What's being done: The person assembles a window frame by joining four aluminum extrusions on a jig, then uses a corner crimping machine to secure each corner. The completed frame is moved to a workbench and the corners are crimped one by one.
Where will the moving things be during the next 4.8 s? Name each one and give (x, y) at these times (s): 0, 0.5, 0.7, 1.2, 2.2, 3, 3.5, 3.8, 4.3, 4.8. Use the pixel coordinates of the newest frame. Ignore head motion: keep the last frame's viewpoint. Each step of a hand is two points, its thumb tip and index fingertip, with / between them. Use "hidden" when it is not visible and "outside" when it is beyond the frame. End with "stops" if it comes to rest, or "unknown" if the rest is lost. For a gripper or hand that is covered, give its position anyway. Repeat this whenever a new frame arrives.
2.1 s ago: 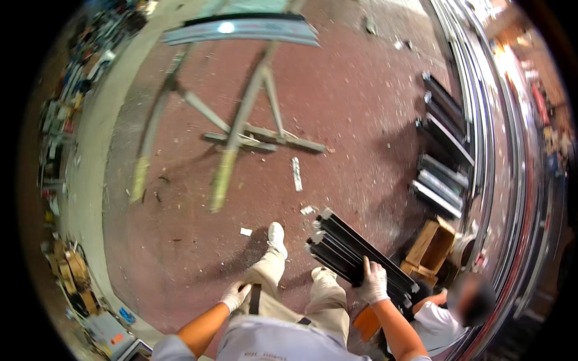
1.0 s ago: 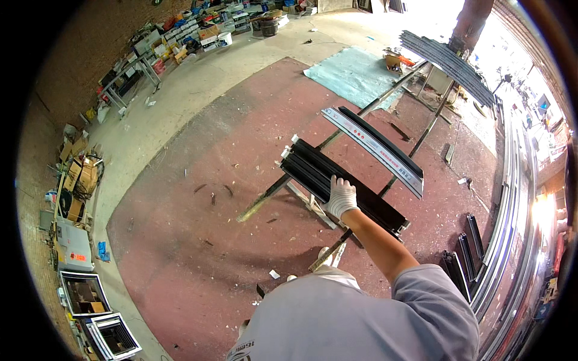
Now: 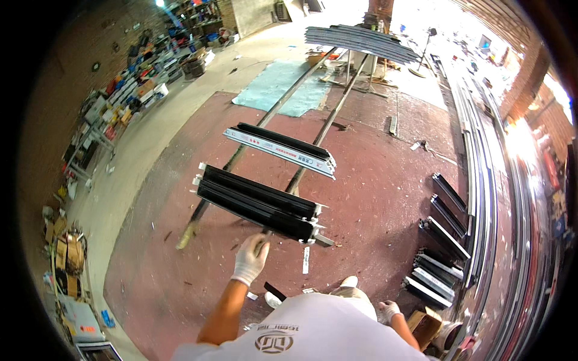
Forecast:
black aluminum extrusion with corner connectors: (260, 192) (260, 192) (260, 192) (260, 192) (260, 192) (260, 192) (260, 192) (260, 192) (250, 194) (292, 120)
black aluminum extrusion with printed film: (280, 153) (280, 153) (269, 160) (264, 162) (278, 119) (302, 90) (290, 113) (292, 126) stops
black aluminum extrusion with printed film: (284, 141) (284, 141) (275, 150) (270, 157) (282, 122) (325, 90) (319, 88) (317, 83) (325, 81) (325, 81)
left hand: (266, 245)/(263, 237) (308, 173)/(296, 167) (266, 157)/(251, 168) (272, 154)/(258, 159) (277, 120)/(267, 136) (332, 76)/(322, 73) (340, 132)/(331, 133) (305, 157)/(297, 164) (263, 195)/(247, 197) (316, 142)/(297, 133)
right hand: (378, 303)/(379, 304) (412, 282)/(412, 283) (414, 255)/(413, 257) (420, 212)/(421, 215) (384, 129)/(385, 131) (347, 85)/(343, 85) (325, 88)/(326, 91) (329, 83)/(330, 83) (348, 102)/(346, 98) (351, 107)/(339, 97)

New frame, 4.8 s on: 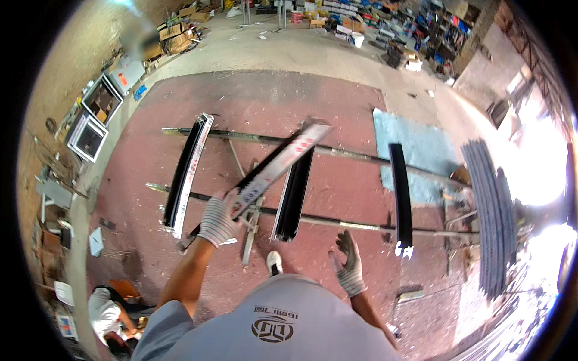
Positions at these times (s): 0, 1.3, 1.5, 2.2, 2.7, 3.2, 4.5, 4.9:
black aluminum extrusion with corner connectors: (262, 178) (350, 290) (341, 285) (332, 278) (331, 274) (336, 269) stops
left hand: (241, 217)/(235, 190) (277, 227)/(275, 227) (275, 226)/(273, 224) (262, 226)/(260, 218) (265, 244)/(270, 216) (258, 255)/(271, 215) stops
right hand: (329, 254)/(347, 232) (378, 295)/(373, 285) (366, 288)/(358, 278) (353, 279)/(345, 268) (354, 273)/(348, 265) (358, 267)/(352, 261) stops

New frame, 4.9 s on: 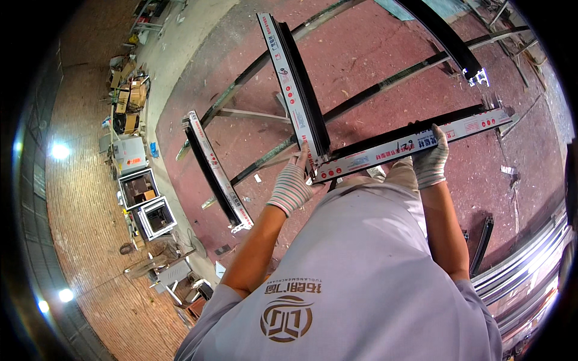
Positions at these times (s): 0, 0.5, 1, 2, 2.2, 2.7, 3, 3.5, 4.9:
black aluminum extrusion with corner connectors: (411, 144) (412, 145) (414, 145) (413, 148) (415, 149) (409, 156) (409, 154) (397, 122) (396, 129)
black aluminum extrusion with printed film: (294, 92) (294, 94) (294, 92) (297, 89) (290, 96) (291, 98) (288, 105) (271, 99) (273, 77)
black aluminum extrusion with printed film: (444, 32) (444, 32) (444, 32) (444, 32) (444, 32) (444, 32) (444, 32) (444, 32) (407, 5)
left hand: (324, 189)/(302, 139) (325, 187)/(304, 140) (322, 184)/(303, 140) (317, 104)/(298, 96) (309, 113)/(295, 106) (311, 119)/(292, 110) (309, 126)/(292, 118) (285, 108)/(248, 105) (426, 136)/(415, 107)
right hand: (435, 126)/(425, 122) (436, 127)/(427, 124) (435, 129)/(424, 125) (462, 130)/(453, 127) (461, 131)/(454, 127) (459, 141)/(450, 135) (456, 139)/(448, 135) (437, 103)/(428, 102) (439, 46)/(440, 23)

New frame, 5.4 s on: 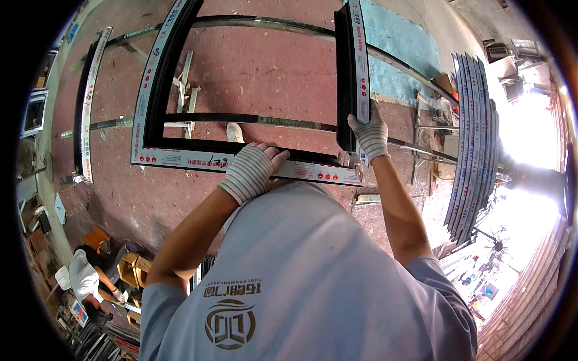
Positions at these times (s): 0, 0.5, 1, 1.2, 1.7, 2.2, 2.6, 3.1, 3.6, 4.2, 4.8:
black aluminum extrusion with corner connectors: (244, 161) (242, 161) (243, 158) (246, 157) (248, 158) (249, 156) (252, 156) (273, 159) (278, 159) (293, 157) (262, 151)
black aluminum extrusion with printed film: (157, 77) (157, 79) (158, 73) (160, 71) (161, 70) (160, 70) (165, 63) (175, 34) stops
black aluminum extrusion with printed film: (354, 77) (361, 84) (355, 83) (365, 89) (361, 87) (360, 86) (361, 91) (362, 93) (352, 89) (356, 90) (360, 91)
left hand: (280, 181)/(283, 152) (280, 180)/(286, 151) (279, 177)/(283, 148) (280, 174)/(284, 148) (280, 173)/(282, 148) (280, 169)/(282, 148) (284, 174)/(286, 147) (352, 143)/(358, 126) (370, 139)/(360, 127) (373, 144)/(361, 133) (371, 148)/(355, 139)
right hand: (349, 118)/(369, 102) (353, 122)/(372, 110) (348, 126)/(368, 111) (354, 125)/(373, 113) (350, 127)/(370, 114) (351, 126)/(369, 111) (358, 133)/(364, 128) (347, 176)/(344, 172) (346, 171)/(344, 170) (357, 182)/(351, 175) (343, 167)/(336, 145)

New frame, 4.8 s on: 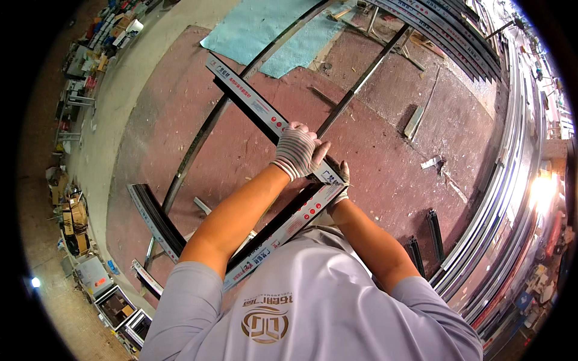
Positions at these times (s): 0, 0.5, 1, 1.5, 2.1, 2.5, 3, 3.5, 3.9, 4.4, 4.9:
black aluminum extrusion with corner connectors: (280, 231) (281, 228) (259, 235) (259, 235) (259, 235) (259, 211) (255, 254) (267, 253) stops
black aluminum extrusion with corner connectors: (147, 280) (147, 280) (147, 280) (147, 280) (147, 280) (147, 280) (147, 280) (147, 280) (173, 284) (121, 266) (120, 245)
black aluminum extrusion with printed film: (157, 224) (157, 224) (157, 224) (157, 224) (157, 224) (170, 221) (166, 245) (170, 242) stops
black aluminum extrusion with printed film: (271, 119) (270, 120) (269, 117) (269, 117) (269, 117) (269, 98) (254, 122) (253, 110) stops
left hand: (328, 144)/(314, 151) (328, 147)/(317, 148) (246, 224)/(238, 216) (315, 290)/(314, 289) (336, 326)/(337, 325) (319, 349)/(322, 347) (284, 354)/(287, 352) (245, 355)/(246, 353) (207, 346)/(210, 346) (155, 312)/(157, 311) (122, 262)/(123, 259)
right hand: (345, 161)/(324, 153) (344, 157)/(320, 151) (369, 195)/(370, 188) (375, 179)/(372, 174) (208, 276)/(199, 268) (190, 256)/(178, 230) (182, 278)/(166, 265) (177, 289)/(188, 280) (169, 292)/(172, 287) (120, 268)/(126, 263) (109, 238)/(116, 236)

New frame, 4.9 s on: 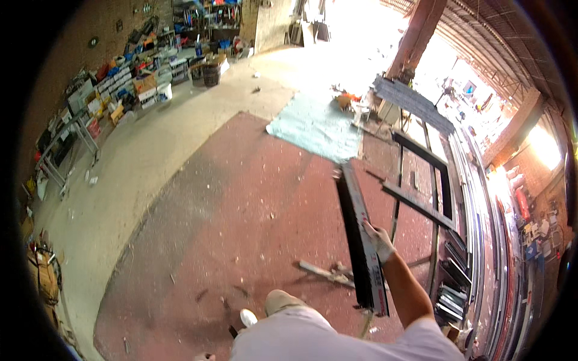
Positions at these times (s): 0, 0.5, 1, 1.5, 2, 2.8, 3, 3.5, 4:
black aluminum extrusion with corner connectors: (363, 239) (381, 152) (350, 106) (379, 112) (378, 136) (379, 149) (378, 150) (374, 160) (378, 156)
left hand: (215, 353)/(210, 351) (246, 185)/(245, 187) (323, 99)/(330, 105) (354, 96)/(357, 100) (366, 113)/(366, 119) (380, 135)/(377, 139) (381, 136)/(377, 140) (380, 133)/(390, 127) (380, 132)/(395, 136)
right hand: (365, 221)/(359, 228) (395, 147)/(396, 148) (366, 116)/(369, 120) (387, 126)/(393, 132) (391, 171)/(389, 173) (372, 170)/(370, 174) (372, 174)/(370, 180) (374, 176)/(372, 182) (375, 170)/(373, 176)

